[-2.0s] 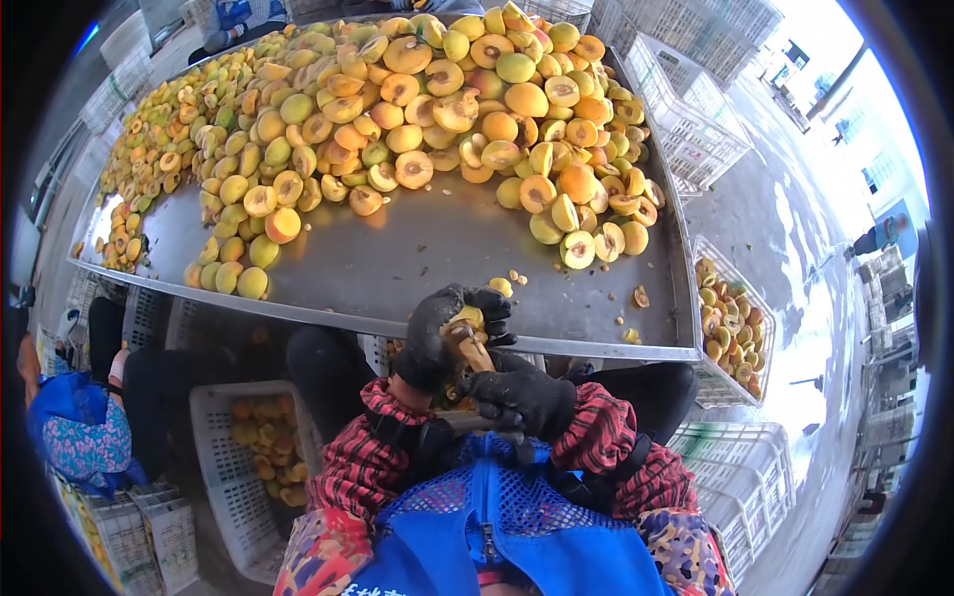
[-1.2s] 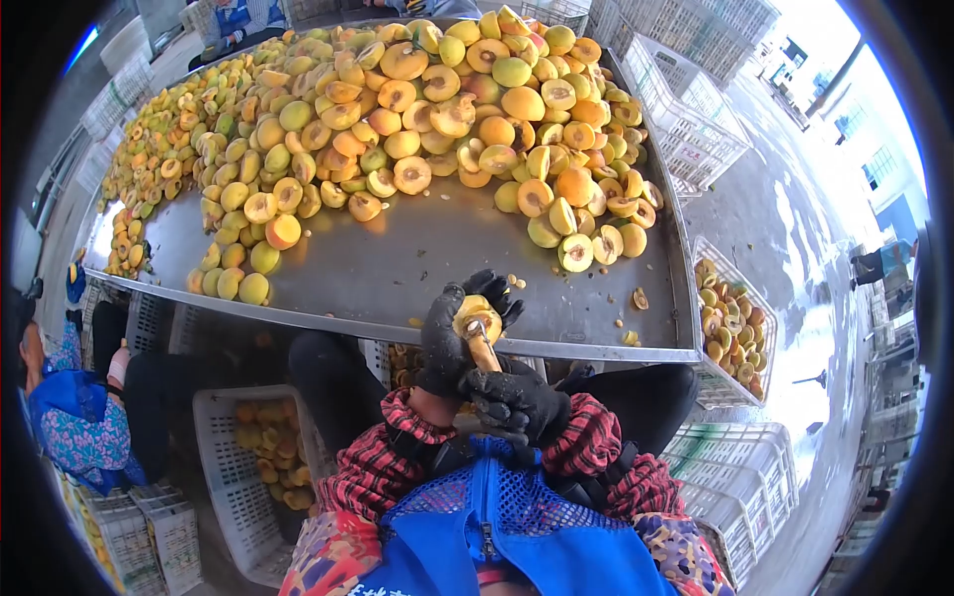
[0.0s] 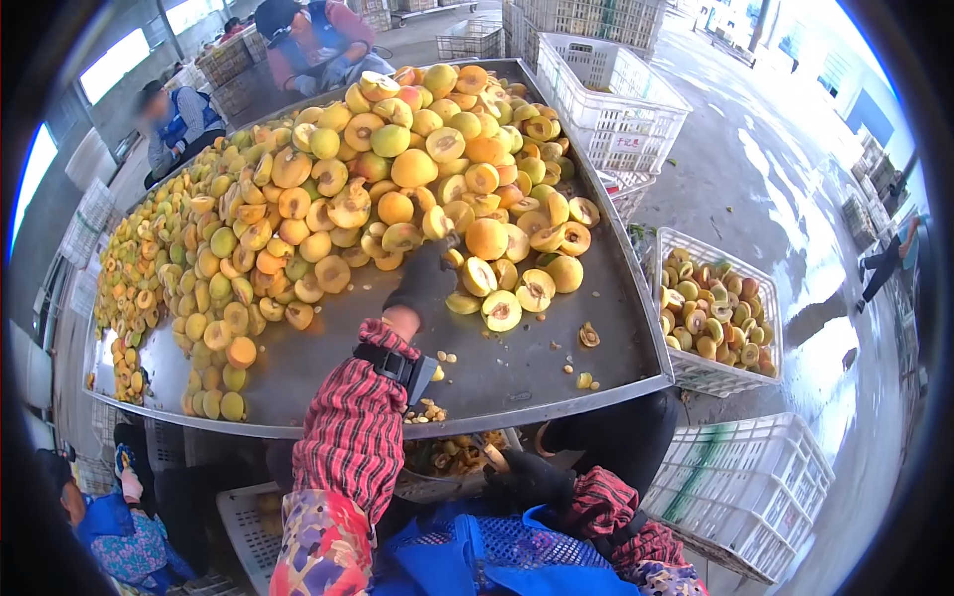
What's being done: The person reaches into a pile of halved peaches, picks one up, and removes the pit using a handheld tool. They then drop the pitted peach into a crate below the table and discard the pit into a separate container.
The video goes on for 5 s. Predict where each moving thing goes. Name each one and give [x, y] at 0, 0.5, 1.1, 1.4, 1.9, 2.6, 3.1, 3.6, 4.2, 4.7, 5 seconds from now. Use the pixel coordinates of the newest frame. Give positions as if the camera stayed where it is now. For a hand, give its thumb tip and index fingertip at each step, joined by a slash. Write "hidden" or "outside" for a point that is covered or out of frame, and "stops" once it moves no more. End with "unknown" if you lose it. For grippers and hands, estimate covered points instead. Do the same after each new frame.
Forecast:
wooden-handled pitting tool: [495, 457] [485, 434] [409, 446] [417, 440] [412, 445] [412, 436] [393, 441] [400, 432] [376, 417] stops
orange peach half: hidden [398, 345] [384, 427] [391, 430] [397, 419] [380, 421] [385, 414] [373, 412] [361, 398] [359, 393] [369, 389]
left hand: [451, 264]/[455, 242] [388, 339]/[412, 316] [345, 404]/[382, 379] [352, 412]/[380, 388] [369, 403]/[389, 391] [355, 407]/[381, 391] [371, 404]/[383, 391] [355, 396]/[376, 380] [331, 390]/[353, 365] [338, 381]/[360, 365] [348, 375]/[370, 363]
right hand: [491, 480]/[487, 471] [482, 463]/[474, 450] [409, 479]/[412, 456] [418, 482]/[422, 441] [412, 478]/[410, 457] [413, 467]/[410, 454] [396, 468]/[383, 434] [405, 458]/[392, 425] [375, 447]/[372, 424] [383, 451]/[377, 429] [374, 445]/[371, 427]

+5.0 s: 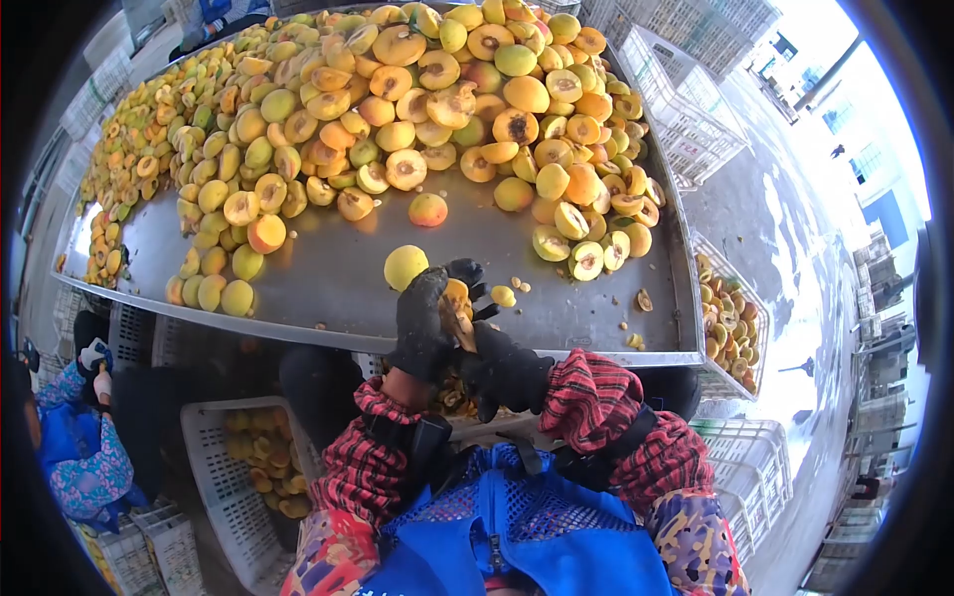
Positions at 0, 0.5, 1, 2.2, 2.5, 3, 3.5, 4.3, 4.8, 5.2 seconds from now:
wooden-handled pitting tool: [465, 331] [462, 332] [459, 337] [482, 357] [489, 362] [486, 354] [492, 357] [481, 348] [494, 328] [490, 387]
orange peach half: [455, 298] [457, 302] [451, 300] [475, 318] [480, 329] [474, 319] [476, 322] [472, 307] [471, 316] [250, 419]
left hand: [434, 277]/[462, 270] [451, 287]/[472, 275] [423, 274]/[456, 260] [444, 295]/[483, 273] [470, 292]/[507, 297] [455, 288]/[479, 276] [458, 289]/[491, 288] [442, 291]/[474, 262] [448, 285]/[473, 273] [212, 399]/[234, 373]
right hand: [456, 363]/[447, 343] [459, 357]/[462, 346] [450, 365]/[449, 369] [475, 409]/[460, 396] [481, 390]/[478, 389] [486, 393]/[481, 381] [486, 387]/[484, 379] [472, 372]/[461, 377] [479, 354]/[477, 345] [487, 405]/[493, 396]

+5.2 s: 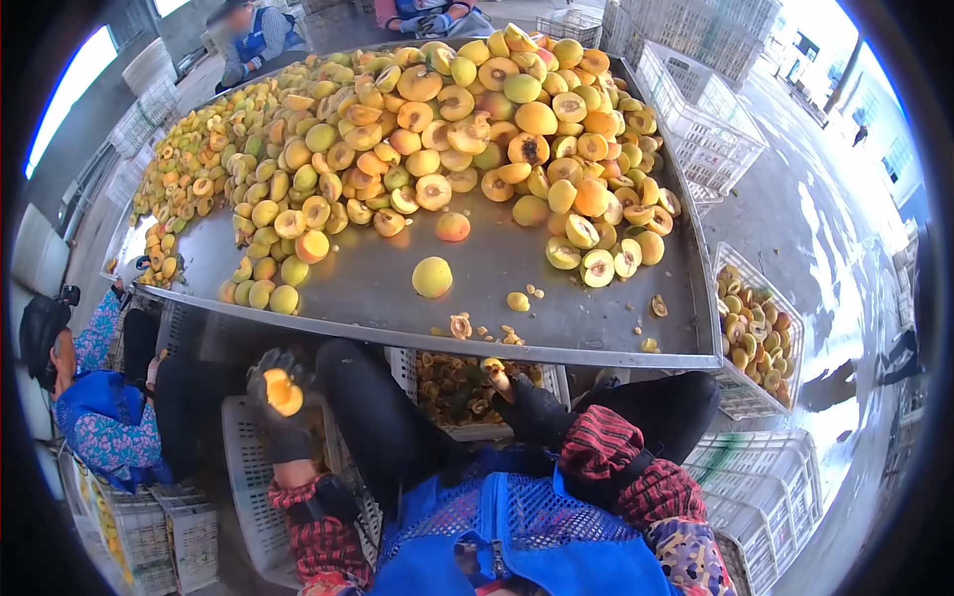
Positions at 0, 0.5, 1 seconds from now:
wooden-handled pitting tool: [499, 381] [533, 388] [569, 394]
left hand: [251, 371]/[273, 352] [384, 281]/[378, 260] [416, 265]/[456, 265]
right hand: [494, 396]/[504, 391] [522, 409]/[527, 414] [561, 414]/[559, 415]

